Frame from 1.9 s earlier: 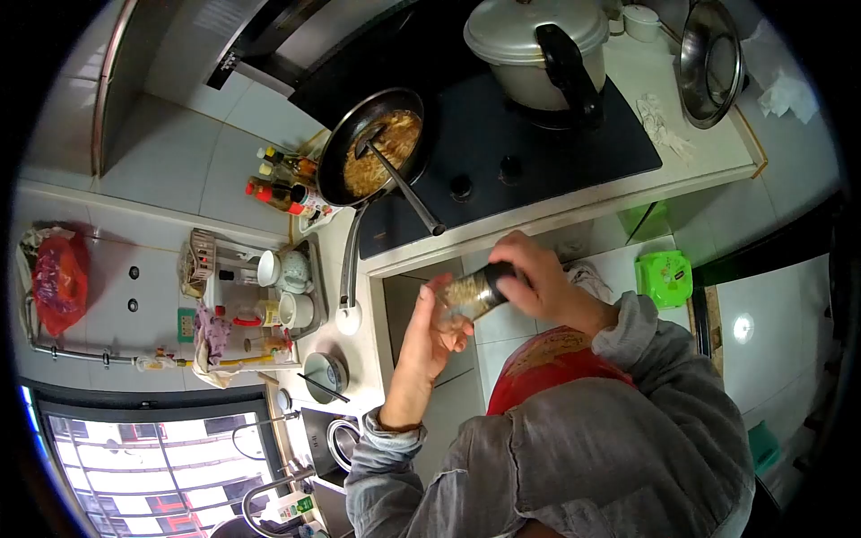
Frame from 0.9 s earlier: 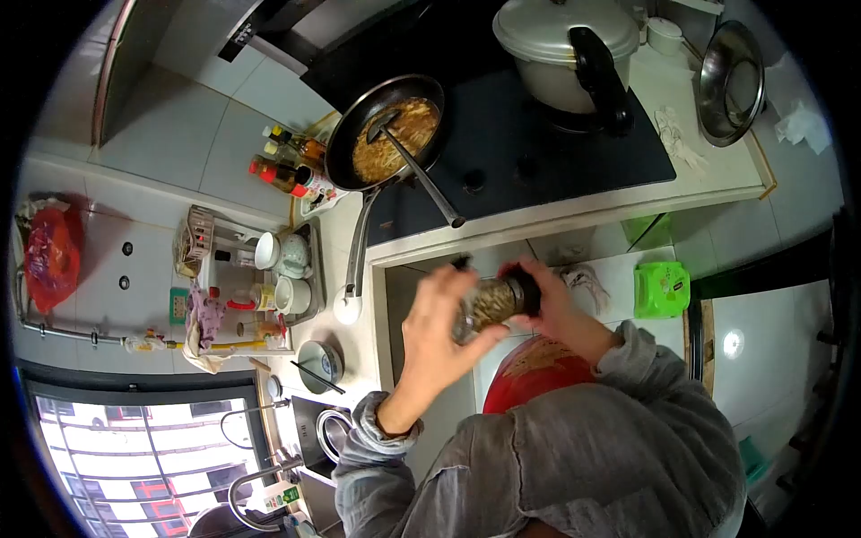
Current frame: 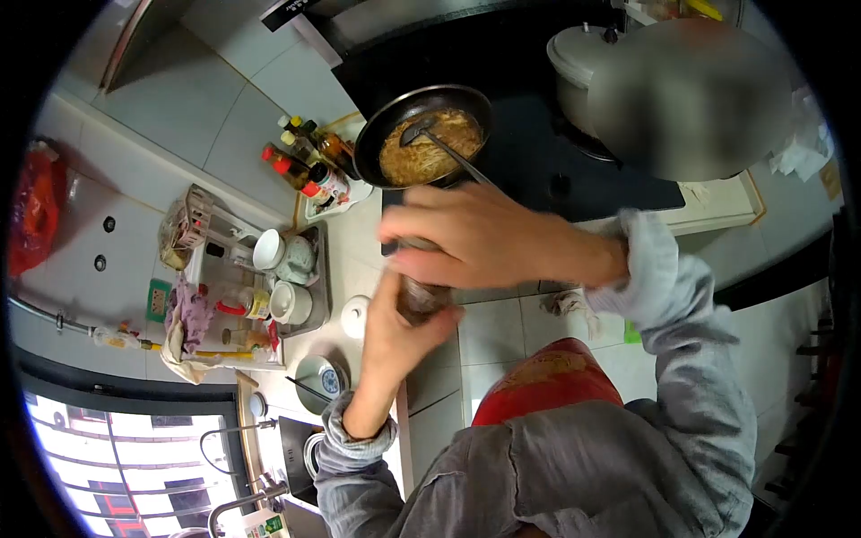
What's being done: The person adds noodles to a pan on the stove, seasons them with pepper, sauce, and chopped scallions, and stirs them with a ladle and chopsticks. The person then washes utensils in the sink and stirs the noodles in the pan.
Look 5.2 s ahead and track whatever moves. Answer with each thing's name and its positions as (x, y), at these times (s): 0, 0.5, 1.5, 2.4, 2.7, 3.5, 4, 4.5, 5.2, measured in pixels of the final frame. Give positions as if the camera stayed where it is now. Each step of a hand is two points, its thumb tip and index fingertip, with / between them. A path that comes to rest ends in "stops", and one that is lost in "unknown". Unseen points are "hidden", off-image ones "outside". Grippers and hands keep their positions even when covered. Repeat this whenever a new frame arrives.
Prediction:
glass pepper grinder with black top: (422, 286) (376, 164) (376, 127) (488, 157) (535, 168) (617, 193) (634, 235) (622, 218) (622, 227)
round translucent grinder cap: hidden hidden (429, 89) (540, 149) (582, 173) (639, 211) hidden hidden hidden
left hand: (451, 311)/(424, 259) (396, 186)/(373, 156) (376, 151)/(367, 121) (450, 137)/(468, 148) (617, 232)/(625, 186) (632, 192)/(618, 159) (643, 232)/(648, 193) (640, 212)/(626, 178) (637, 228)/(637, 184)
right hand: (410, 257)/(405, 231) (396, 141)/(377, 134) (426, 91)/(415, 81) (507, 159)/(518, 116) (602, 198)/(584, 192) (631, 200)/(619, 195) (612, 244)/(608, 211) (622, 206)/(606, 205) (620, 218)/(603, 218)

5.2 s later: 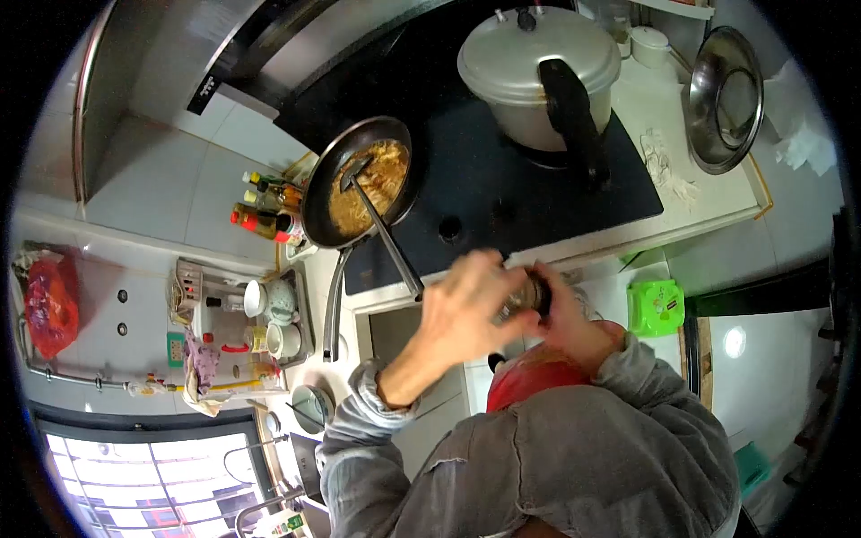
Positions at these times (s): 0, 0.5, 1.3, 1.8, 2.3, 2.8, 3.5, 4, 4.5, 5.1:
glass pepper grinder with black top: (522, 296) (502, 287) (524, 283) (527, 287) (530, 291) (515, 287) (523, 289) (511, 281) stops
round translucent grinder cap: hidden (548, 285) hidden hidden hidden (570, 280) (567, 273) stops
left hand: (522, 311)/(515, 262) (504, 285)/(488, 261) (530, 303)/(518, 259) (542, 314)/(533, 272) (531, 300)/(512, 255) (479, 260)/(486, 265) (525, 309)/(510, 267) (500, 275)/(484, 256) (473, 256)/(480, 255) (484, 262)/(483, 261)
right hand: (535, 272)/(522, 268) (544, 274)/(534, 261) (537, 276)/(526, 257) (539, 280)/(519, 275) (543, 280)/(538, 256) (565, 282)/(554, 252) (537, 293)/(535, 264) (561, 254)/(541, 246) (558, 260)/(552, 236) (561, 255)/(550, 242)

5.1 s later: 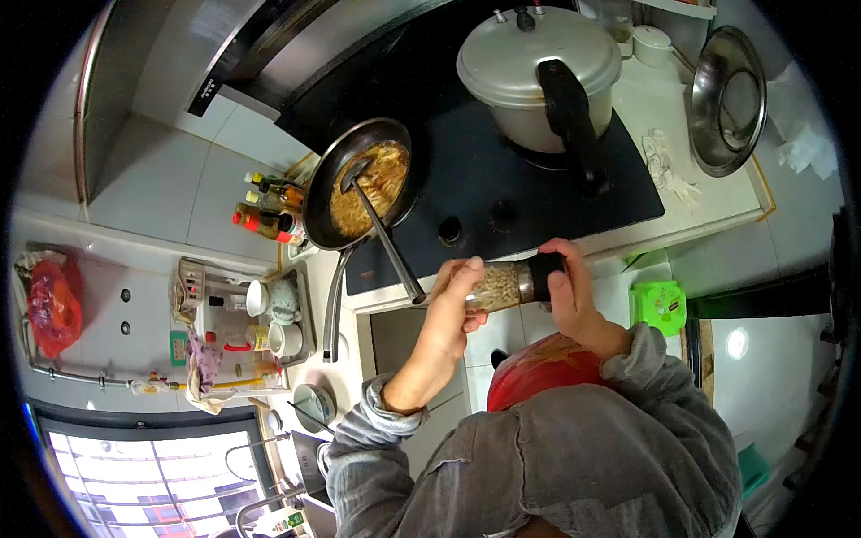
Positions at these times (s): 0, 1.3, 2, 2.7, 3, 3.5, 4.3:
glass pepper grinder with black top: (511, 284) (507, 287) (488, 275) (322, 234) (280, 221) (311, 197) (323, 173)
round translucent grinder cap: (562, 276) (560, 279) (543, 263) (303, 199) (270, 194) (304, 163) (384, 124)
left hand: (479, 267)/(479, 265) (471, 263)/(474, 273) (474, 265)/(454, 254) (353, 251)/(326, 213) (306, 232)/(280, 208) (322, 219)/(297, 192) (328, 198)/(313, 168)
right hand: (557, 259)/(547, 246) (538, 283)/(535, 252) (540, 250)/(522, 244) (302, 212)/(302, 188) (281, 205)/(265, 191) (309, 164)/(298, 161) (387, 124)/(377, 111)

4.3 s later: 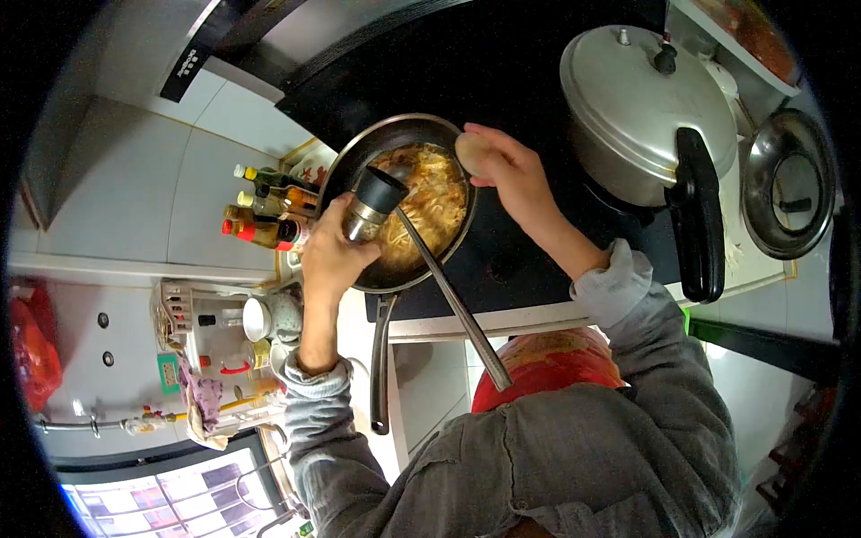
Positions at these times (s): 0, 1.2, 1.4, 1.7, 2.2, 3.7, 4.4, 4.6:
glass pepper grinder with black top: (370, 206) (761, 288) (760, 171) (724, 101) (706, 88) hidden hidden hidden
round translucent grinder cap: (475, 153) (777, 281) (768, 162) (725, 93) (710, 81) hidden hidden hidden
long-handled steel ladle: (436, 269) (436, 269) (436, 269) (436, 269) (436, 269) (465, 267) (431, 226) (399, 254)
left hand: (378, 243)/(353, 197) (748, 311)/(742, 258) (750, 188)/(734, 160) (711, 106)/(710, 103) (706, 164)/(701, 160) (423, 428)/(426, 419) (363, 378)/(364, 372) (327, 314)/(326, 307)
right hand: (483, 156)/(464, 129) (757, 297)/(781, 270) (754, 171)/(770, 161) (716, 104)/(728, 92) (703, 92)/(710, 82) (503, 355)/(502, 302) (484, 304)/(463, 259) (486, 335)/(442, 299)

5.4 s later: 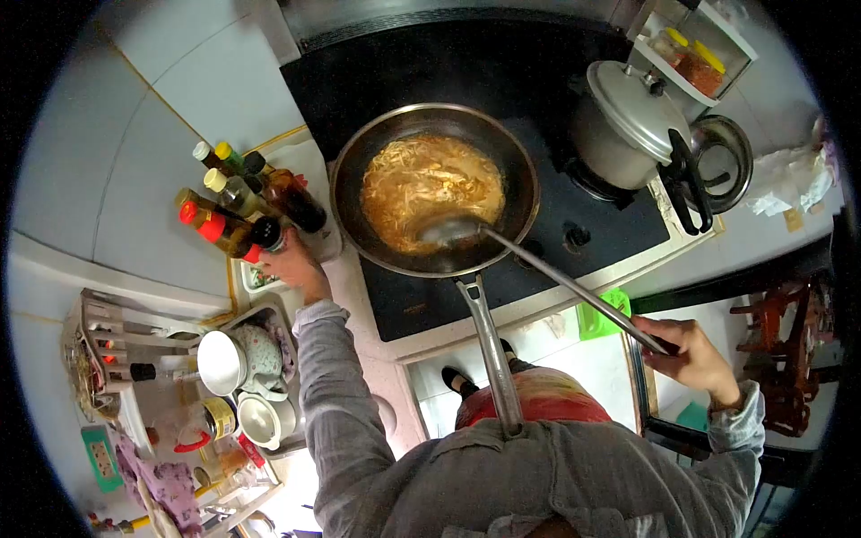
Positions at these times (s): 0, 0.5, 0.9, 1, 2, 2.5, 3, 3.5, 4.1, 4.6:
long-handled steel ladle: (545, 266) (536, 237) (576, 260) (582, 260) (581, 272) (576, 276) (566, 275) (557, 204) (518, 195) (526, 214)
seasoning shaker with black lid and white label: (273, 239) (299, 248) (400, 193) (401, 190) (410, 189) (410, 194) (376, 196) (270, 241) (282, 235) (285, 238)
left hand: (291, 229)/(266, 251) (323, 260)/(288, 244) (386, 222)/(376, 170) (387, 221)/(379, 169) (385, 219)/(392, 169) (386, 228)/(388, 177) (377, 229)/(351, 186) (300, 239)/(266, 235) (300, 239)/(277, 236) (320, 383)/(313, 382)
right hand: (650, 361)/(638, 321) (641, 322)/(612, 277) (667, 325)/(630, 288) (671, 324)/(633, 289) (670, 327)/(632, 299) (667, 329)/(629, 302) (663, 329)/(623, 299) (612, 302)/(602, 252) (590, 296)/(575, 245) (625, 277)/(603, 239)

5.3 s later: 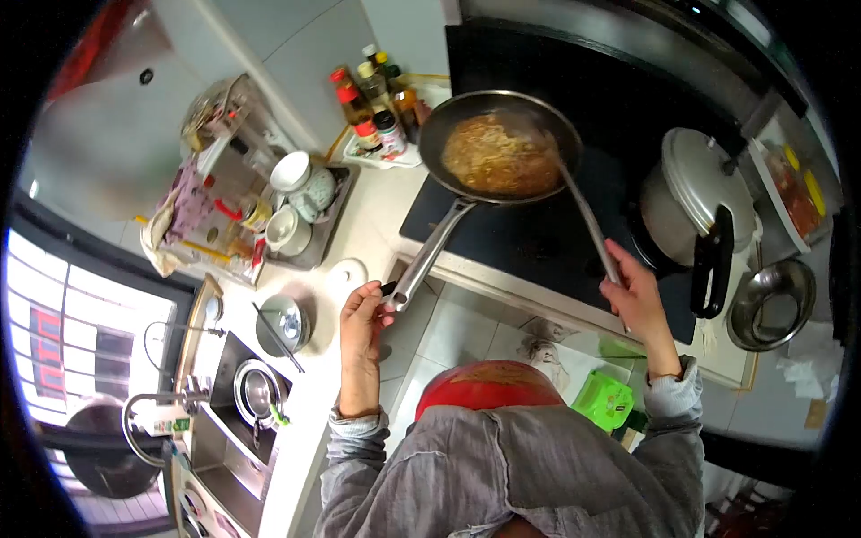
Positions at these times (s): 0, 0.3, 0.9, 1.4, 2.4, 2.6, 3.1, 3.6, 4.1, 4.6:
long-handled steel ladle: (581, 202) (568, 182) (547, 185) (547, 185) (547, 185) (547, 185) (547, 185) (547, 185) (533, 180) (507, 159)
left hand: (375, 290)/(378, 284) (354, 335)/(356, 329) (366, 382)/(366, 377) (384, 380)/(385, 374) (358, 357)/(361, 353) (348, 346)/(351, 343) (351, 346)/(354, 341) (346, 340)/(347, 335) (255, 232)/(245, 230) (244, 198)/(237, 202)
right hand: (606, 284)/(609, 242) (580, 249)/(581, 213) (532, 289)/(530, 283) (541, 251)/(537, 238) (541, 249)/(539, 235) (543, 249)/(540, 235) (541, 250)/(539, 233) (556, 261)/(559, 248) (616, 246)/(604, 242) (555, 247)/(573, 233)

